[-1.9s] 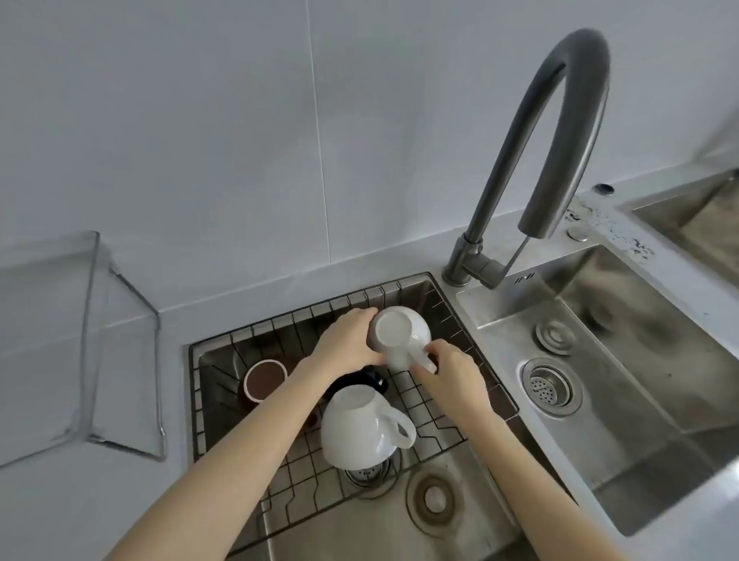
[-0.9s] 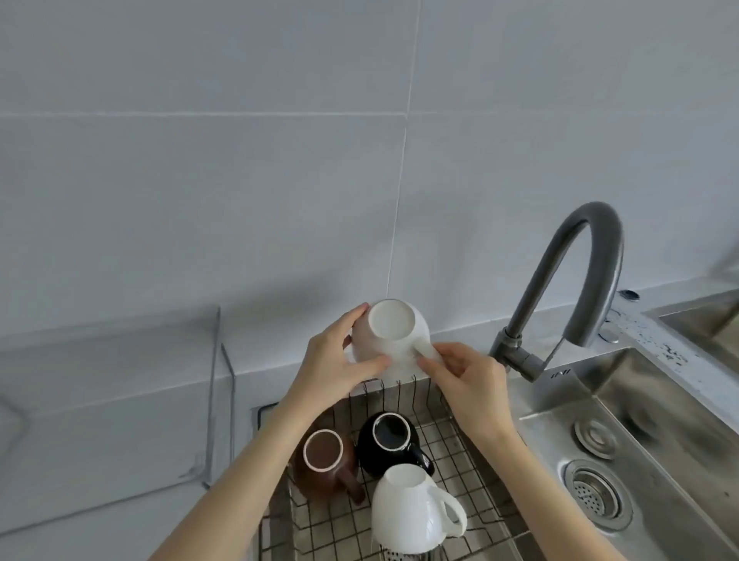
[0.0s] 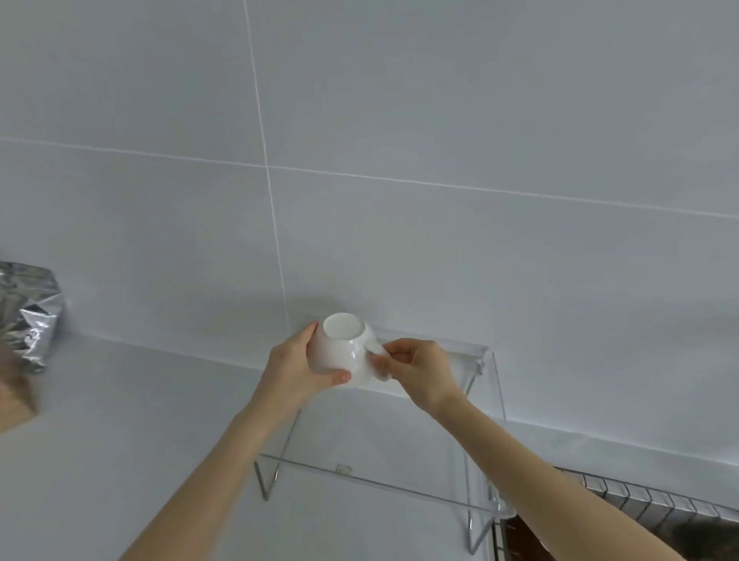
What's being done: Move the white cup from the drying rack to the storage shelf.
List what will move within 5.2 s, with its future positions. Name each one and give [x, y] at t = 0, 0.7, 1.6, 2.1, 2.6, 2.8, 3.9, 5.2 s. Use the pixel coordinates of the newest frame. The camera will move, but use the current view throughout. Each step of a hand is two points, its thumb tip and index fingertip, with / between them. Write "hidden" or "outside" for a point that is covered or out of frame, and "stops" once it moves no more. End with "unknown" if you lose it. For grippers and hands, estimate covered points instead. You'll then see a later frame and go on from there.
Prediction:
small white cup: [344, 346] [327, 343] stops
large white cup: outside outside outside outside outside [650, 526] [311, 402] [288, 407]
left hand: [355, 380]/[330, 332] [328, 371]/[314, 337] outside/[625, 497] outside outside outside/[657, 511] [300, 439]/[306, 380] [407, 459]/[408, 370]
right hand: [371, 357]/[372, 363] [350, 356]/[351, 356] [673, 554]/[654, 535] outside outside [727, 548]/[726, 542] [329, 412]/[334, 402] [431, 401]/[456, 349]

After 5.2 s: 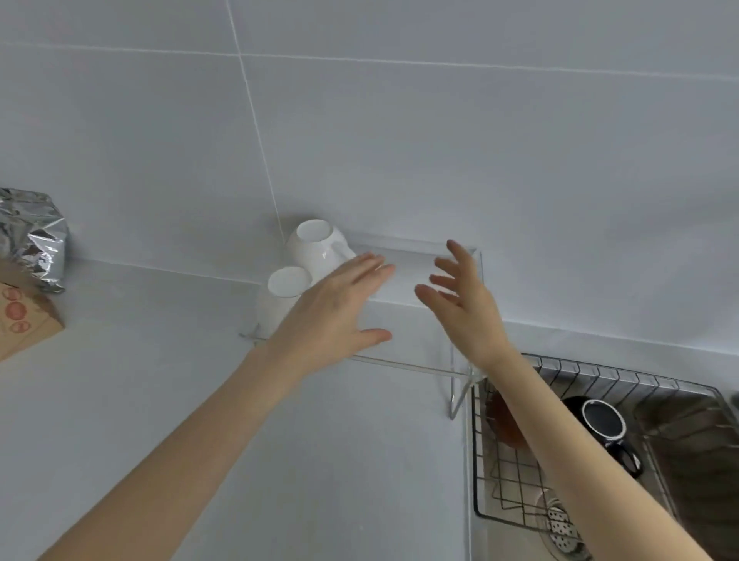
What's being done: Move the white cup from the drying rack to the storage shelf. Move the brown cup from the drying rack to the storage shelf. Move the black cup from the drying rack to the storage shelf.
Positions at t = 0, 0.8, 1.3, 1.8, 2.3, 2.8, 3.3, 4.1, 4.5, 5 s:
brown cup: [503, 419] [536, 415] [551, 406] [550, 281] [436, 259] [438, 265] [445, 266] [433, 266] stops
black cup: [597, 425] [597, 425] [597, 425] [597, 425] [597, 425] [597, 425] [597, 425] [597, 430] [596, 431] [607, 376]
left hand: [393, 333]/[395, 257] [529, 449]/[527, 378] [548, 436]/[539, 368] [557, 317]/[534, 230] [446, 284]/[434, 237] [448, 287]/[430, 247] [444, 285]/[428, 239] [607, 458]/[589, 397] [612, 466]/[598, 407] [625, 415]/[595, 336]
right hand: [417, 287]/[444, 240] [547, 444]/[554, 438] [568, 433]/[570, 433] [576, 312]/[573, 310] [462, 268]/[460, 279] [465, 272]/[465, 280] [479, 268]/[476, 252] [629, 465]/[633, 446] [629, 455]/[632, 452] [655, 405]/[658, 394]

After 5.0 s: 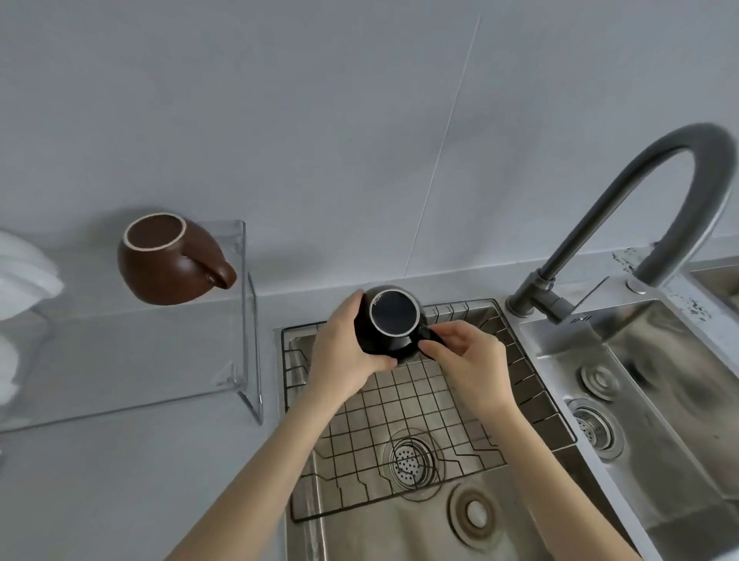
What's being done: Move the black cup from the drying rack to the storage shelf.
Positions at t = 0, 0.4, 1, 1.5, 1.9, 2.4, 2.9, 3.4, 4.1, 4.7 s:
large white cup: [6, 370] [6, 370] [6, 370] [6, 370] [6, 370] [6, 370] [6, 370] [6, 370] [6, 370] outside
brown cup: [171, 260] [171, 260] [171, 260] [171, 260] [171, 260] [171, 260] [160, 253] [163, 251] [83, 261] [83, 261]
black cup: [390, 323] [246, 270] [167, 330] [157, 340] [150, 345] [127, 354] [106, 354] stops
left hand: [399, 362]/[366, 288] [230, 333]/[178, 227] [135, 389]/[112, 320] [119, 394]/[97, 294] [130, 390]/[107, 307] [106, 365]/[117, 318] [147, 281]/[152, 239] [156, 268]/[143, 249] [22, 286]/[18, 222] outside
right hand: [422, 341]/[424, 329] [268, 293]/[268, 285] [177, 341]/[180, 332] [193, 343]/[197, 316] [202, 327]/[199, 311] [191, 318]/[195, 311] [203, 269]/[195, 257] [216, 245]/[205, 232] [75, 259]/[67, 235] outside

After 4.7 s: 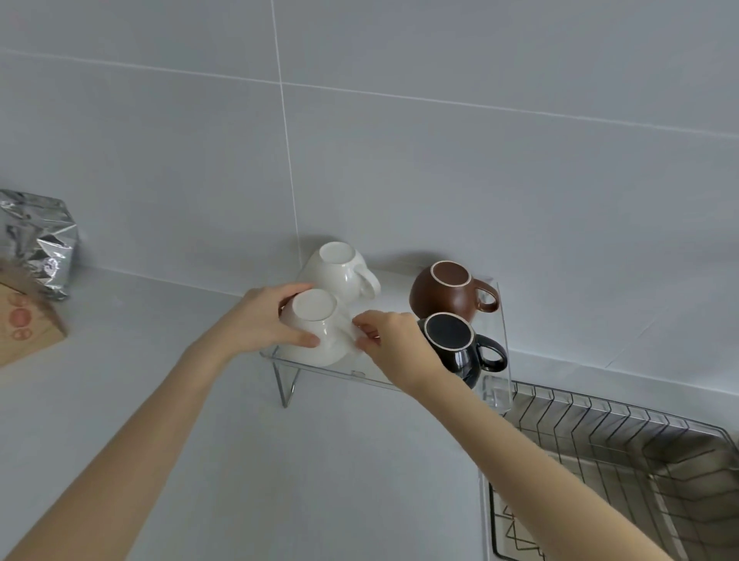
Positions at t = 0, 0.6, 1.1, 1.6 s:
left hand: [325, 348]/[324, 292] [328, 341]/[319, 295] [335, 290]/[332, 246] [339, 287]/[325, 269]
right hand: [363, 335]/[356, 325] [364, 329]/[354, 320] [372, 291]/[385, 293] [385, 277]/[386, 279]

